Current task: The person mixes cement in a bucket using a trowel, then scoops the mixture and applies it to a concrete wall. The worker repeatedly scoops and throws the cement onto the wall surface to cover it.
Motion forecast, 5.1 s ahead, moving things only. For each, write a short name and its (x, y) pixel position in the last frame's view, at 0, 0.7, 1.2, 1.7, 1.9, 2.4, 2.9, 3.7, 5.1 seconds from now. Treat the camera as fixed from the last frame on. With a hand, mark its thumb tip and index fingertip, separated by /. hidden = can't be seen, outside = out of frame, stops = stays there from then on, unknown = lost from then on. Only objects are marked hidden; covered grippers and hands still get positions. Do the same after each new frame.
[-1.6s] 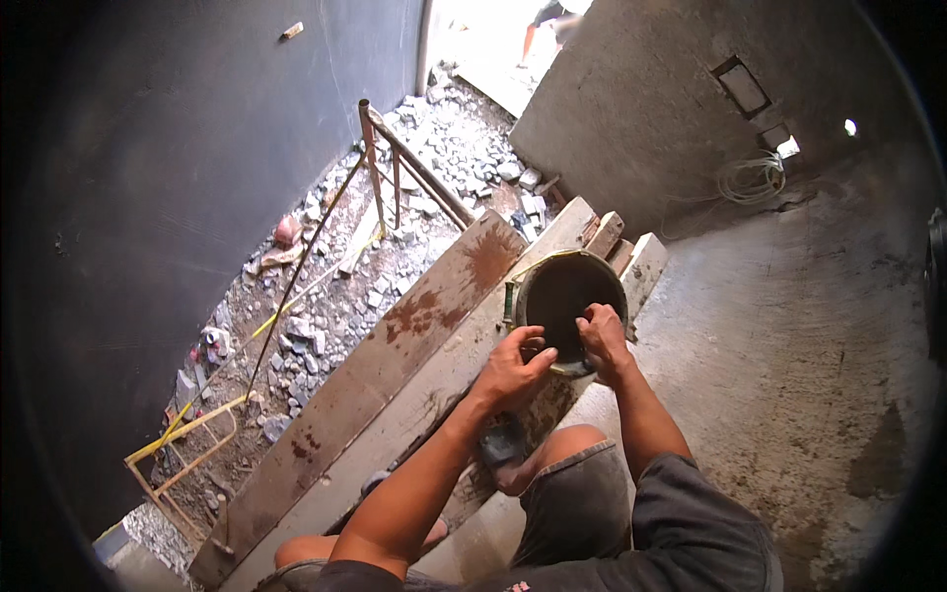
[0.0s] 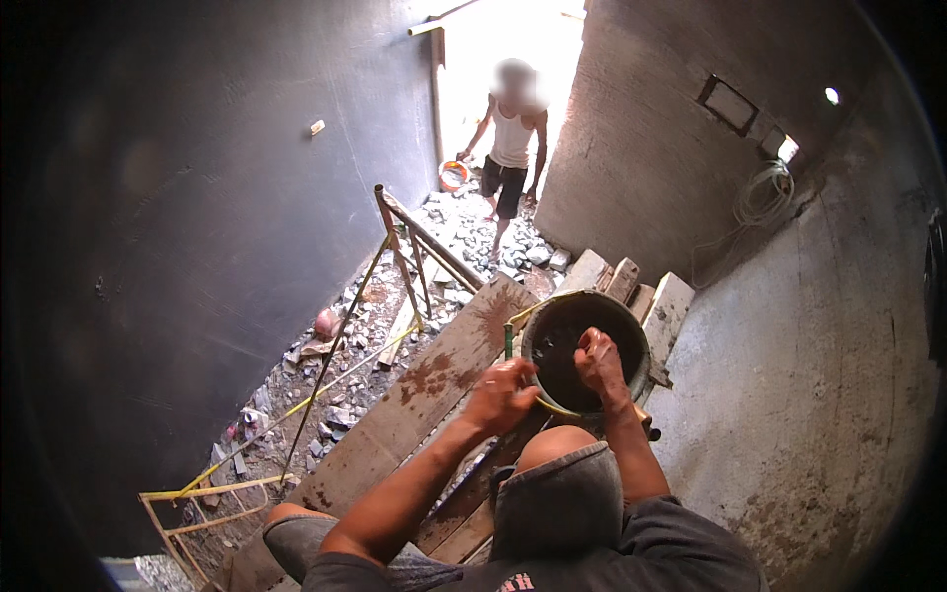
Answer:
orange cement bucket: (453, 176) (453, 176) (453, 176) (493, 269) (478, 282) (474, 285) (458, 377) stops
left hand: (534, 386)/(533, 376) (344, 392)/(343, 391) (358, 424)/(352, 415) (358, 443)/(349, 433) (354, 448)/(348, 438) (359, 442)/(354, 429) (414, 426)/(394, 401) (397, 383)/(395, 390) (429, 413)/(414, 392)
right hand: (582, 345)/(587, 343) (585, 335)/(587, 332) (592, 269)/(598, 266) (522, 222)/(529, 212) (502, 225)/(513, 221) (445, 283)/(442, 276) (444, 366)/(451, 360) (754, 216)/(756, 222) (759, 255)/(753, 264)

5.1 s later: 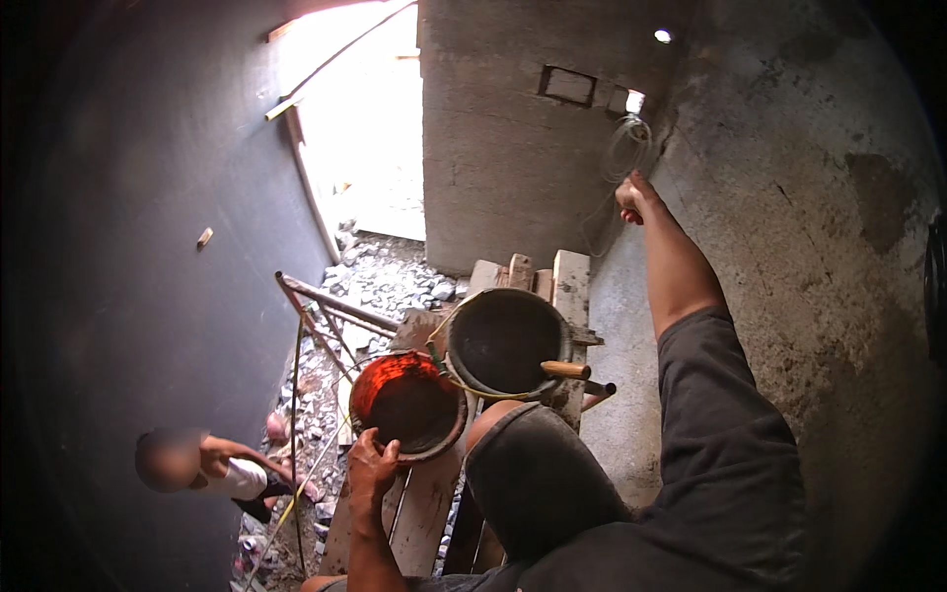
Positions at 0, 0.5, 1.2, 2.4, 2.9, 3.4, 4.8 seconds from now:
left hand: (396, 444)/(376, 432) (397, 443)/(374, 430) (404, 443)/(383, 431) (395, 432)/(384, 431) (389, 451)/(371, 441) (383, 461)/(370, 449) (385, 482)/(355, 456)
right hand: (624, 194)/(622, 204) (637, 195)/(643, 175) (620, 176)/(622, 178) (326, 251)/(318, 217) (310, 232)/(309, 192) (301, 217)/(309, 181) (293, 235)/(298, 189)

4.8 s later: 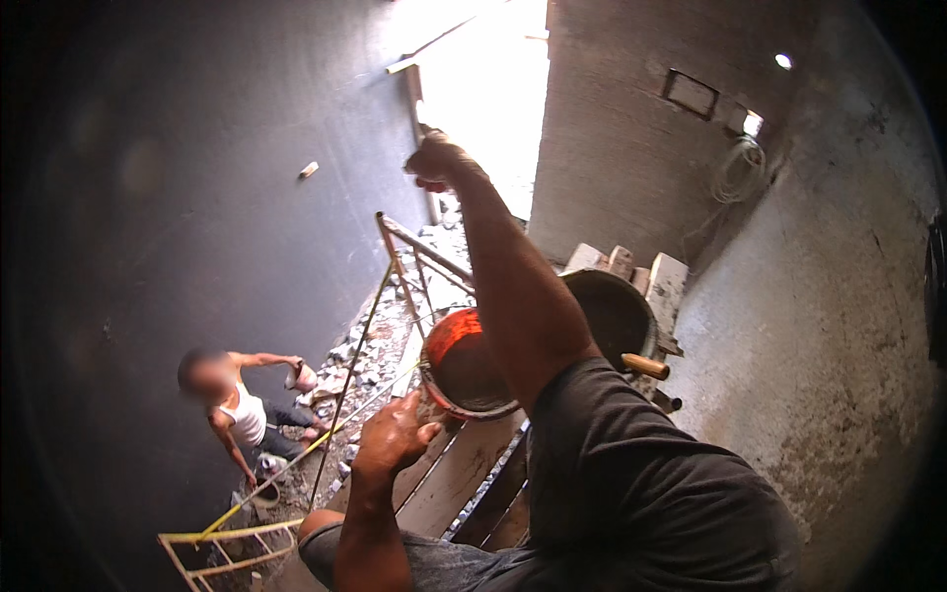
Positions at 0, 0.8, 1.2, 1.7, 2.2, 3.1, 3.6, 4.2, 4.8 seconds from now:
left hand: (435, 429)/(414, 396) (434, 431)/(411, 398) (438, 432)/(416, 401) (434, 431)/(416, 400) (450, 417)/(434, 389) (483, 329)/(493, 326) (499, 320)/(483, 296) (500, 358)/(497, 349) (474, 351)/(469, 352)
right hand: (410, 167)/(422, 127) (394, 159)/(397, 132) (397, 159)/(403, 130) (401, 144)/(399, 150) (553, 247)/(560, 249) (508, 330)/(498, 327) (556, 341)/(555, 335) (557, 315)/(547, 324) (555, 334)/(558, 321)

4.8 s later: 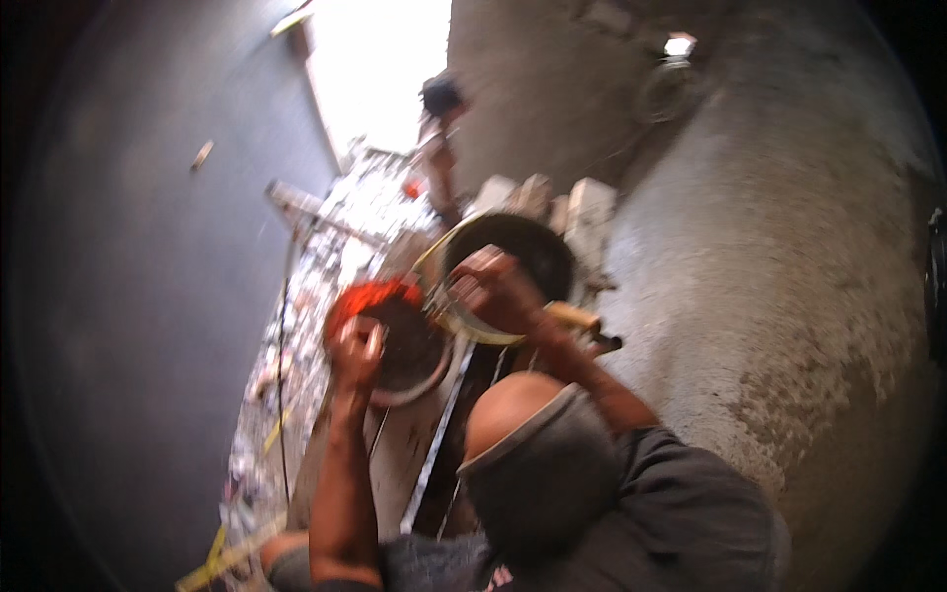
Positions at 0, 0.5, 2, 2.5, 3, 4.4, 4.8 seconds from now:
trowel with wooden handle: (567, 315) (548, 328) (400, 318) (414, 355) (439, 343) stops
left hand: (377, 328)/(373, 330) (334, 355)/(325, 361) (354, 365)/(359, 384) (356, 356)/(360, 372) (333, 334)/(330, 342) (379, 326)/(380, 328) (378, 324)/(380, 321)
right hand: (463, 295)/(464, 279) (559, 308)/(561, 302) (412, 313)/(413, 308) (430, 350)/(439, 340) (501, 257)/(504, 264) (508, 260)/(512, 270) (371, 339)/(369, 334)

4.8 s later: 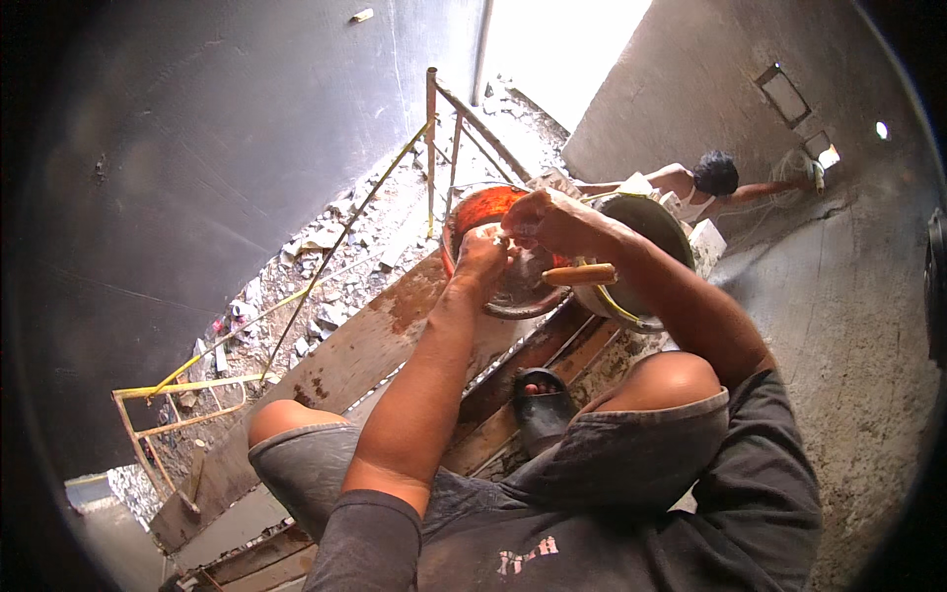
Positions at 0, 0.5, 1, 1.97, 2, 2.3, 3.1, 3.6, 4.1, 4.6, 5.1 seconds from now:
trowel with wooden handle: (559, 277) (529, 268) (519, 228) (531, 235) (530, 237) (539, 253) (544, 275) (509, 208) (539, 258) (532, 284) (514, 204)
left hand: (513, 232)/(514, 231) (456, 245)/(453, 255) (467, 246)/(461, 257) (461, 260)/(454, 274) stops
right hand: (516, 238)/(512, 233) (543, 273)/(545, 267) (514, 223)/(517, 223) (524, 238)/(527, 234) (524, 239)/(526, 236) (544, 260)/(548, 261) (563, 278)/(577, 277) (539, 218)/(545, 215) (552, 263)/(547, 259) (558, 288)/(572, 292) (547, 219)/(553, 212)

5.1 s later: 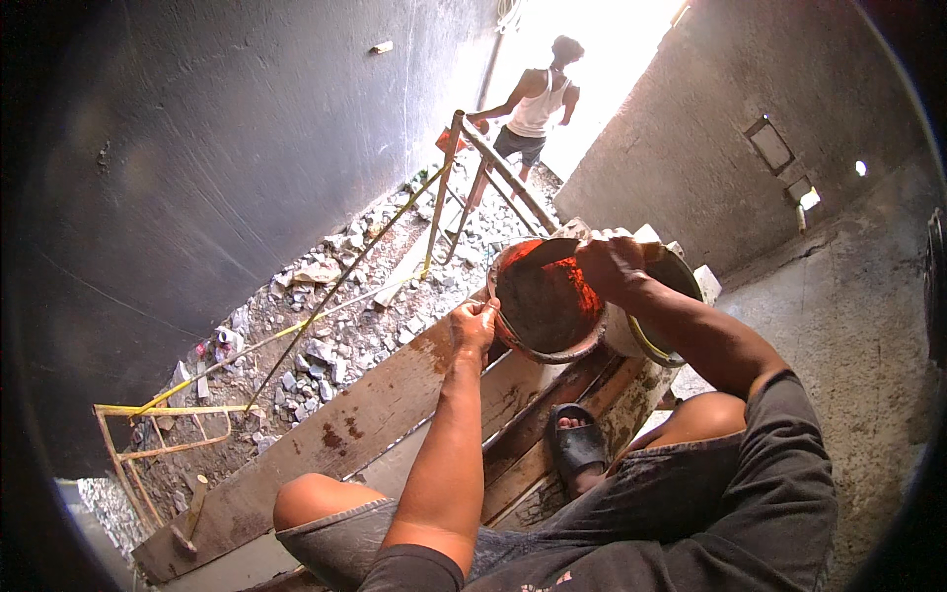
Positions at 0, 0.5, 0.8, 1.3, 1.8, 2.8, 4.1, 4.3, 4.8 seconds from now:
trowel with wooden handle: (555, 252) (568, 317) (569, 334) (576, 256) (564, 319) (568, 306) (549, 334) (569, 333) (558, 283)
right hand: (590, 268)/(594, 261) (588, 323)/(594, 319) (588, 335)/(603, 335) (618, 278)/(622, 275) (589, 319)/(590, 316) (582, 298)/(581, 295) (583, 326)/(588, 322) (581, 329)/(594, 328) (602, 292)/(608, 287)

